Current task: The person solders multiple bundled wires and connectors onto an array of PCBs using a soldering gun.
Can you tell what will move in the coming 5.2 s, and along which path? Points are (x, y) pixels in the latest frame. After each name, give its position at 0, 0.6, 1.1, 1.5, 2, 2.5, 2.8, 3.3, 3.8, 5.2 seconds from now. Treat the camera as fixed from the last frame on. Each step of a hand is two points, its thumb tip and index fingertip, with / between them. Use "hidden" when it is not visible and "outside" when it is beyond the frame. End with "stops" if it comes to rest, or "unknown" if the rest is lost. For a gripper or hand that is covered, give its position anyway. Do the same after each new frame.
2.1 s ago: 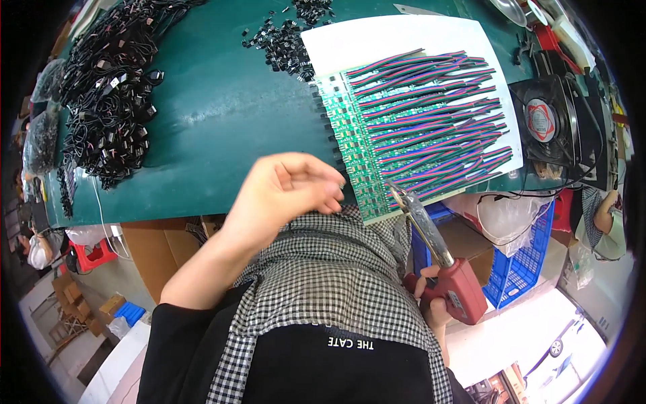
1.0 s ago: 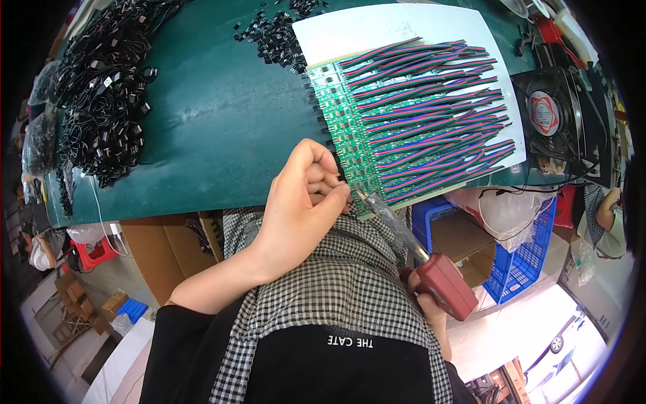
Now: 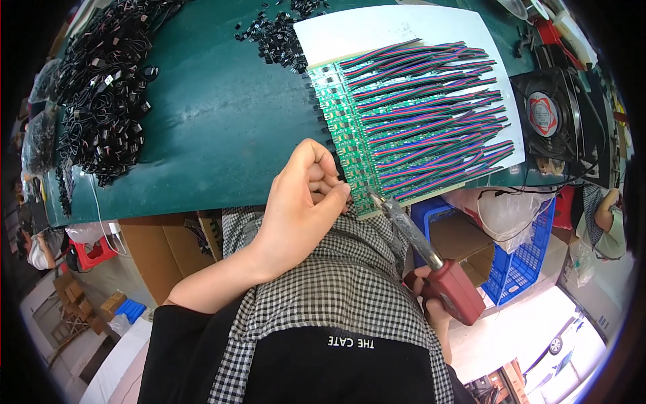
red soldering gun: (442, 271) (449, 267) (458, 258) (457, 260) (457, 259) (452, 259) (448, 267) (438, 270) (433, 270) (468, 266)
small black three-pin component: hidden hidden (248, 38) (241, 37) (272, 83) (320, 155) (351, 208) (354, 202) (354, 201) hidden
left hand: (343, 186)/(330, 172) (340, 188)/(332, 167) (239, 42)/(235, 32) (234, 40)/(231, 35) (217, 43)/(220, 35) (289, 158)/(296, 153) (343, 202)/(331, 194) (348, 199)/(331, 181) (349, 199)/(330, 180) (330, 166)/(316, 150)
right hand: (413, 307)/(422, 268) (410, 287)/(428, 270) (446, 297)/(437, 256) (441, 299)/(434, 260) (441, 300)/(434, 261) (440, 305)/(430, 258) (427, 301)/(425, 273) (416, 308)/(423, 271) (417, 308)/(423, 269) (458, 306)/(446, 265)

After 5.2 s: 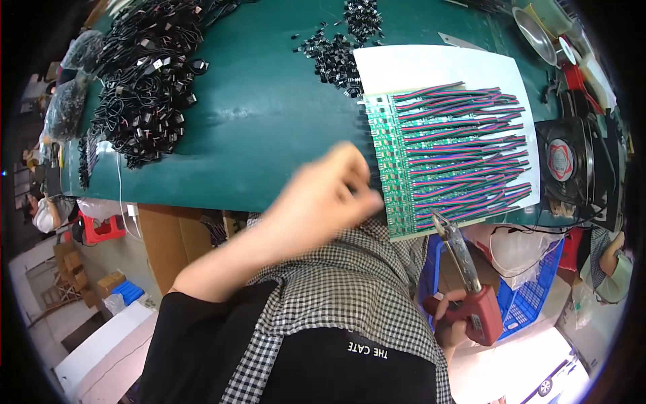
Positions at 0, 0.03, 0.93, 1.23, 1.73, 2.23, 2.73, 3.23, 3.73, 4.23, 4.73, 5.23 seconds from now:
red soldering gun: (474, 295) (476, 297) (529, 334) (465, 311) (441, 300) (439, 298) (435, 301) (435, 300) (452, 300) (465, 283) (473, 282) (486, 267)
left hand: (362, 189)/(351, 172) (354, 172)/(344, 156) (345, 189)/(351, 183) (368, 230)/(363, 218) (375, 226)/(364, 213) (375, 227)/(364, 212) (373, 225)/(362, 209) (372, 223)/(362, 208) (373, 226)/(364, 209) (190, 109)/(190, 105) (301, 205)/(308, 198) (272, 83)/(270, 83)
right hand: (462, 331)/(453, 293) (464, 330)/(456, 292) (519, 337)/(531, 313) (452, 339)/(448, 307) (414, 334)/(429, 299) (416, 334)/(429, 298) (411, 333)/(425, 300) (408, 331)/(425, 299) (426, 318)/(434, 295) (450, 318)/(454, 281) (458, 319)/(458, 280) (471, 307)/(471, 264)

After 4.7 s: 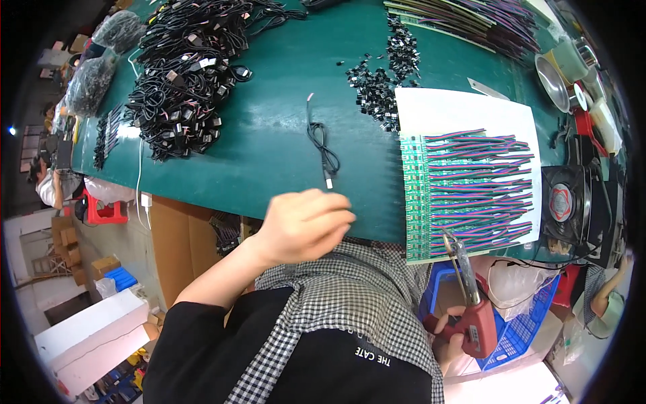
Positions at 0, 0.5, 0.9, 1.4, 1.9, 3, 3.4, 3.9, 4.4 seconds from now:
red soldering gun: (474, 308) (487, 296) (492, 260) (488, 235) (479, 236) (482, 243) (475, 246) (466, 259) (506, 241)
bundled black USB cable: (323, 149) (326, 159) (369, 156) (393, 155) (392, 155) (382, 156) (388, 159) (395, 159) hidden
left hand: (335, 224)/(345, 219) (324, 106)/(321, 106) (393, 149)/(390, 148) (407, 148)/(402, 144) (406, 151)/(402, 147) (404, 149)/(405, 144) (404, 156)/(407, 148) (407, 155)/(407, 146) (368, 121)/(369, 101)
right hand: (459, 340)/(460, 306) (472, 328)/(473, 292) (472, 302)/(467, 263) (480, 277)/(470, 243) (464, 278)/(465, 246) (474, 278)/(467, 244) (461, 277)/(461, 248) (437, 287)/(456, 260) (494, 277)/(493, 248)

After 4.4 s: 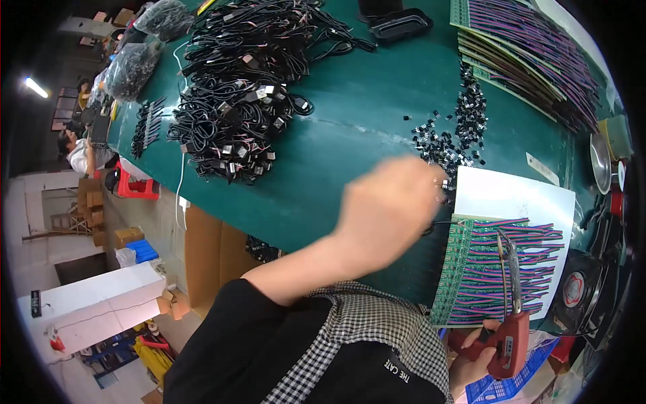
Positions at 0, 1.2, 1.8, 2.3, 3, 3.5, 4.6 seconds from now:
red soldering gun: (515, 319) (510, 328) (508, 329) (503, 324) (489, 315) (476, 312) (492, 319)
bundled black USB cable: hidden (364, 166) (385, 184) (430, 209) (433, 227) (434, 224) (428, 219)
left hand: (429, 195)/(435, 178) (373, 174)/(385, 160) (413, 193)/(412, 191) (449, 228)/(455, 223) (448, 222)/(454, 221) (449, 223)/(452, 221) (453, 230)/(459, 223)
right hand: (494, 349)/(504, 320) (489, 357)/(495, 326) (485, 361)/(496, 326) (480, 359)/(490, 322) (471, 349)/(476, 313) (437, 345)/(476, 313) (472, 351)/(481, 316)

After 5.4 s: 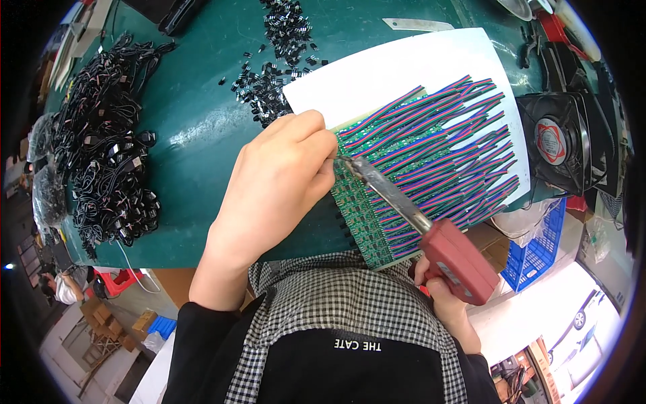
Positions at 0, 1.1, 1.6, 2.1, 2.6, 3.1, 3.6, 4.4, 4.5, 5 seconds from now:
red soldering gun: (435, 233) (483, 228) (476, 232) (468, 232) (461, 232) (458, 232) (464, 235) (460, 237) (456, 236) (437, 236)
bundled black USB cable: hidden (105, 180) (316, 154) hidden hidden hidden (282, 177) (264, 189) (262, 190) (251, 198)
left hand: (318, 160)/(318, 154) (96, 180)/(92, 177) (303, 172)/(305, 163) (311, 178)/(317, 161) (315, 185)/(320, 170) (317, 180)/(324, 168) (298, 185)/(299, 174) (319, 181)/(322, 174) (321, 183)/(324, 173) (321, 182)/(330, 169)
right hand: (409, 275)/(424, 237) (471, 279)/(470, 232) (460, 287)/(461, 232) (454, 289)/(452, 232) (452, 287)/(450, 226) (448, 290)/(443, 229) (450, 297)/(451, 236) (445, 299)/(449, 238) (444, 297)/(445, 236) (410, 281)/(426, 238)

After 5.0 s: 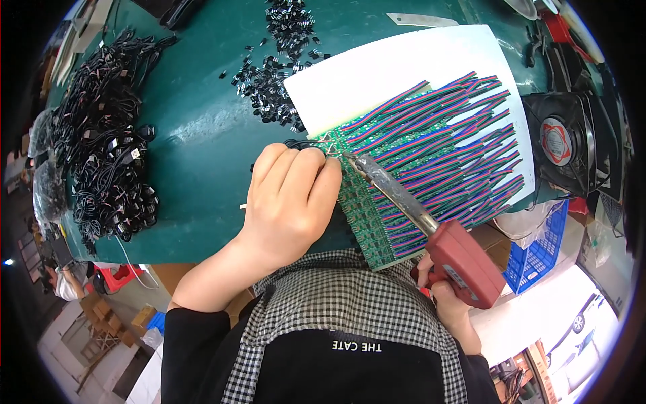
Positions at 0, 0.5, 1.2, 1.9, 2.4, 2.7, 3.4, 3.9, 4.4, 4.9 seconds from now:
red soldering gun: (440, 234) (434, 237) (451, 239) (440, 237) (446, 237) (484, 229) (479, 235) (478, 235) (469, 237) (457, 237)
bundled black USB cable: (252, 192) (247, 197) hidden hidden hidden hidden (298, 187) stops
bundled black USB cable: hidden hidden hidden hidden hidden hidden (153, 161) (250, 164) (340, 172) (336, 166)
left hand: (322, 176)/(331, 163) (324, 179)/(332, 162) (325, 169)/(330, 163) (327, 166)/(323, 164) (321, 167)/(315, 164) (327, 174)/(320, 165) (140, 153)/(131, 130) (292, 168)/(295, 151) (324, 192)/(337, 175) (321, 192)/(333, 172)
right hand: (411, 280)/(429, 237) (412, 284)/(428, 239) (439, 290)/(439, 237) (415, 285)/(432, 244) (427, 290)/(434, 249) (477, 279)/(475, 228) (462, 285)/(462, 240) (463, 291)/(462, 236) (452, 298)/(453, 240) (450, 295)/(442, 237)

